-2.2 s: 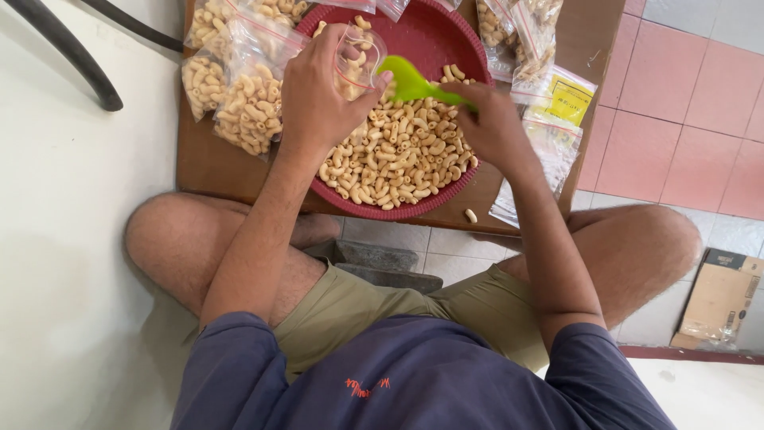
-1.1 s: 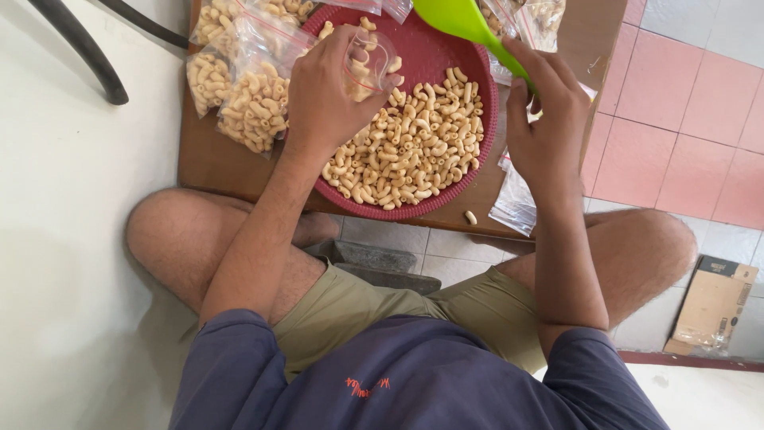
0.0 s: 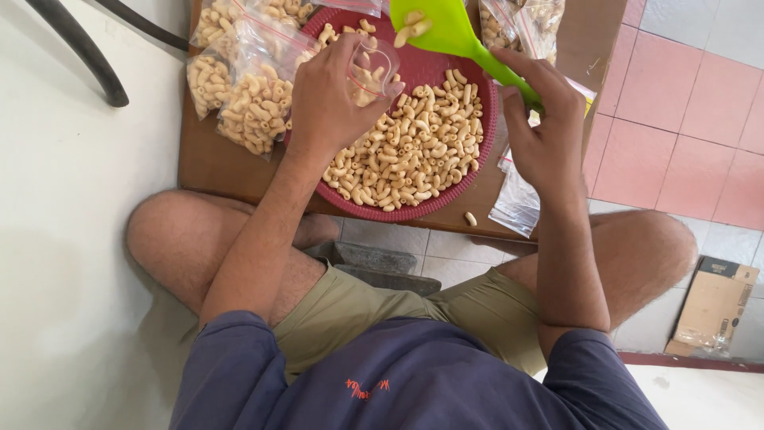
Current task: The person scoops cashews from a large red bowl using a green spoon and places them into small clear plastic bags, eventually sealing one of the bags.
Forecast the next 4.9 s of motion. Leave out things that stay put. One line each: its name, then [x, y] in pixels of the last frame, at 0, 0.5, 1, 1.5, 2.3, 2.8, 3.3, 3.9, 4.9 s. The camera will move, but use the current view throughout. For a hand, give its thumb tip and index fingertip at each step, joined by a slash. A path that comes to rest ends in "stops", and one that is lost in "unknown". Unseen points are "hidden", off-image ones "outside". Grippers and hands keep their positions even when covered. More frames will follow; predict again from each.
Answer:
green plastic spoon: [463, 43] [473, 39] [421, 94] [460, 43] [405, 106] [455, 45] [459, 28] [403, 91] [462, 43]
small clear zip bag of cashews: [370, 72] [366, 67] [362, 66] [368, 68] [351, 57] [361, 62] [360, 61] [345, 49] [353, 55]
left hand: [400, 85]/[371, 50] [396, 79]/[366, 49] [394, 76]/[365, 42] [395, 82]/[367, 51] [383, 63]/[349, 35] [391, 76]/[360, 41] [390, 75]/[361, 39] [372, 52]/[338, 26] [383, 76]/[349, 35]
right hand: [512, 87]/[495, 54] [513, 81]/[498, 45] [457, 112]/[437, 92] [509, 90]/[491, 55] [439, 122]/[415, 102] [498, 85]/[483, 54] [504, 79]/[491, 38] [442, 112]/[424, 91] [501, 90]/[487, 54]

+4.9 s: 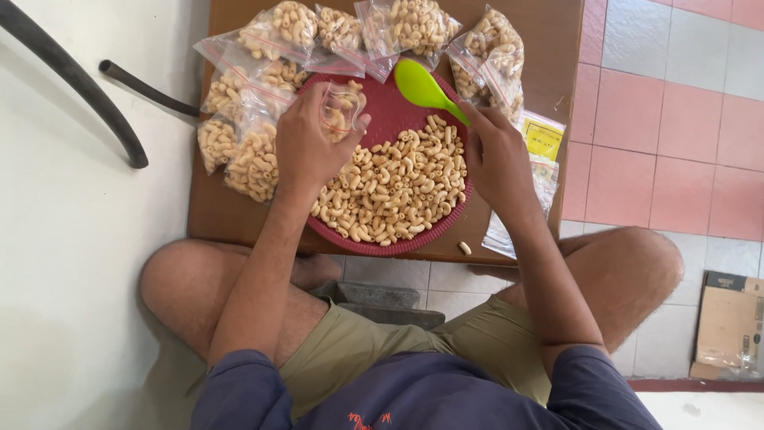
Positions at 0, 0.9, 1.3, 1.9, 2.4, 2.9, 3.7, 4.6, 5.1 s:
green plastic spoon: [434, 96] [389, 114] [375, 135] [436, 111] [435, 112] [447, 116] [450, 126] [445, 114] [445, 114]
small clear zip bag of cashews: [341, 112] [325, 106] [313, 107] [346, 119] [366, 129] [369, 131] [384, 144] [411, 169] [423, 158]
left hand: [369, 128]/[337, 97] [351, 110]/[323, 87] [341, 101]/[305, 75] [376, 125]/[348, 103] [393, 140]/[364, 107] [397, 148]/[368, 113] [409, 145]/[396, 137] [412, 191]/[402, 125] [420, 174]/[415, 123]
right hand: [472, 132]/[457, 103] [420, 144]/[412, 121] [407, 150]/[395, 134] [478, 153]/[470, 127] [479, 159]/[475, 131] [491, 161]/[480, 128] [467, 174]/[464, 144] [409, 205]/[431, 157] [420, 192]/[420, 172]

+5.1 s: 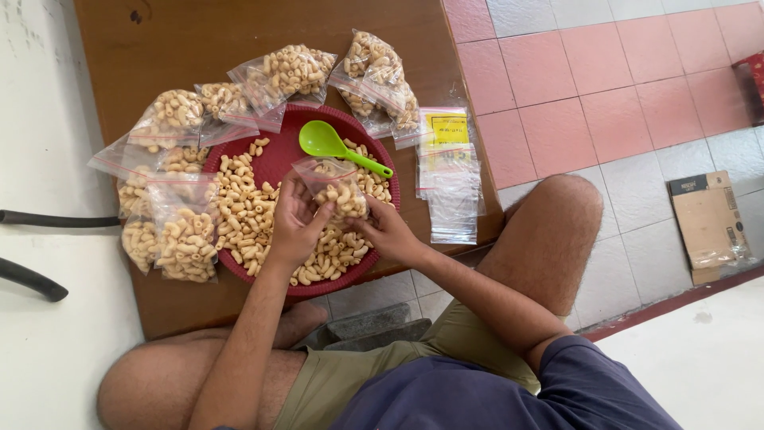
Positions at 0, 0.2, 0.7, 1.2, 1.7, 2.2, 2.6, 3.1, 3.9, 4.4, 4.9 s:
small clear zip bag of cashews: [335, 192] [335, 195] [338, 193] [338, 188] [340, 190] [338, 189] [340, 189] [341, 197] [343, 198] [341, 202] [358, 206]
left hand: [335, 208]/[312, 165] [333, 204]/[308, 166] [337, 201]/[312, 169] [339, 203]/[315, 174] [338, 200]/[316, 178] [337, 200]/[314, 171] [340, 202]/[317, 170] [344, 205]/[321, 175] [320, 188]/[310, 176] [301, 192]/[297, 190] [338, 203]/[337, 201]
right hand: [348, 222]/[341, 204] [346, 224]/[341, 203] [346, 214]/[340, 211] [346, 214]/[340, 211] [349, 209]/[342, 206] [353, 212]/[345, 197] [350, 214]/[344, 194] [348, 231]/[349, 194] [348, 239]/[346, 205] [346, 242]/[344, 207] [367, 216]/[369, 167]

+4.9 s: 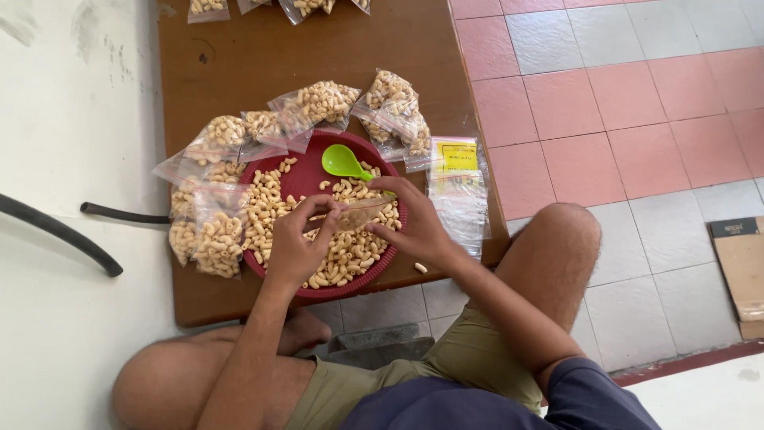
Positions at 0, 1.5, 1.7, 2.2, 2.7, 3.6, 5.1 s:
small clear zip bag of cashews: [356, 216] [372, 206] [373, 205] [373, 205] [373, 203] [376, 194] [378, 180]
left hand: [338, 212]/[337, 211] [366, 196]/[367, 193] [366, 195]/[368, 193] [368, 195]/[369, 192] [368, 195]/[370, 191] [361, 191]/[361, 190] [345, 173]/[342, 172]
right hand: [364, 227]/[368, 184] [371, 193]/[371, 190] [372, 192]/[371, 190] [372, 192]/[372, 191] [372, 192]/[373, 191] [381, 179]/[383, 176] [391, 162]/[390, 154]

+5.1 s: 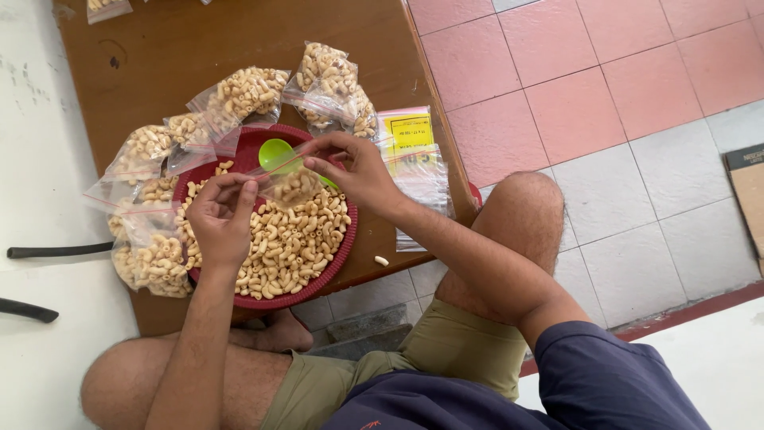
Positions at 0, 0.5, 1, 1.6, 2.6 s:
small clear zip bag of cashews: [290, 184] [291, 192] [292, 192] [292, 186] [308, 116]
right hand: [300, 162]/[301, 151] [303, 165]/[299, 155] [302, 169]/[300, 166] [291, 211]/[291, 178] [400, 175]/[396, 150]

